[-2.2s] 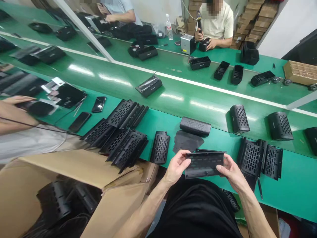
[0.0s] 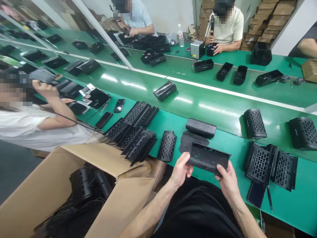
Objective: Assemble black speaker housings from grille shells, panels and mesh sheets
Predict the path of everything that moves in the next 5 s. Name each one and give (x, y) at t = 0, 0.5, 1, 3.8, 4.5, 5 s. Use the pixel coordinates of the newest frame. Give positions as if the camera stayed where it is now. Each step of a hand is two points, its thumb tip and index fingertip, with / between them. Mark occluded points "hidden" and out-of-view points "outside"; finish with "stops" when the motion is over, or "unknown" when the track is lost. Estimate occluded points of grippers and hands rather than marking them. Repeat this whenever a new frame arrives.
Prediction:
black grille shell with mesh lining: (209, 159) (208, 161) (208, 162) (183, 141) (221, 162) (207, 160)
black speaker housing with white logo: (165, 91) (165, 91) (165, 91) (248, 159) (287, 209) (234, 175)
left hand: (191, 153)/(192, 157) (193, 157)/(190, 161) (190, 159)/(191, 163) (166, 142)/(191, 138) (214, 156)/(228, 163) (218, 157)/(240, 153)
right hand: (217, 163)/(219, 160) (223, 158)/(224, 167) (222, 157)/(223, 168) (273, 204)/(256, 142) (270, 220)/(288, 173) (243, 188)/(258, 156)

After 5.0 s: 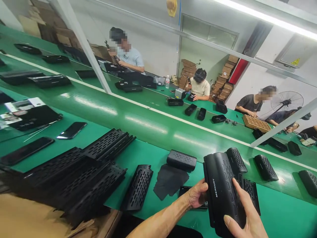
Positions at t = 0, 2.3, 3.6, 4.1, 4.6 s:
black speaker housing with white logo: (224, 192) (225, 172) (216, 183) (207, 194) (206, 198)
left hand: (206, 186)/(220, 181) (201, 168)/(206, 141) (200, 179)/(200, 160) (196, 172)/(195, 173) (197, 177)/(196, 173)
right hand: (228, 211)/(232, 179) (245, 203)/(266, 173) (227, 199)/(232, 182) (224, 199)/(222, 190) (221, 208)/(219, 200)

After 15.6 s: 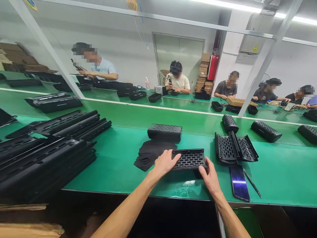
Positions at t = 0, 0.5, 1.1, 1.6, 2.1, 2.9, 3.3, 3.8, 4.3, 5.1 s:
stack of black mesh sheets: (154, 153) (154, 153) (154, 153) (154, 153) (154, 153) (154, 153) (150, 149) (150, 150) (150, 147) (140, 153)
left hand: (179, 154)/(174, 154) (116, 225)/(118, 217) outside (127, 166)/(131, 161) (129, 162)/(130, 158) (130, 163)/(134, 163) (128, 162)/(134, 163) (128, 163)/(133, 163) (128, 163)/(133, 164) (130, 167)/(139, 154)
right hand: (200, 165)/(205, 156) (199, 171)/(203, 161) (200, 169)/(204, 159) (205, 167)/(209, 160) (205, 165)/(211, 158) (149, 168)/(153, 169) (155, 153)/(159, 149) (152, 151)/(153, 146) (152, 151)/(153, 146) (136, 152)/(141, 138)

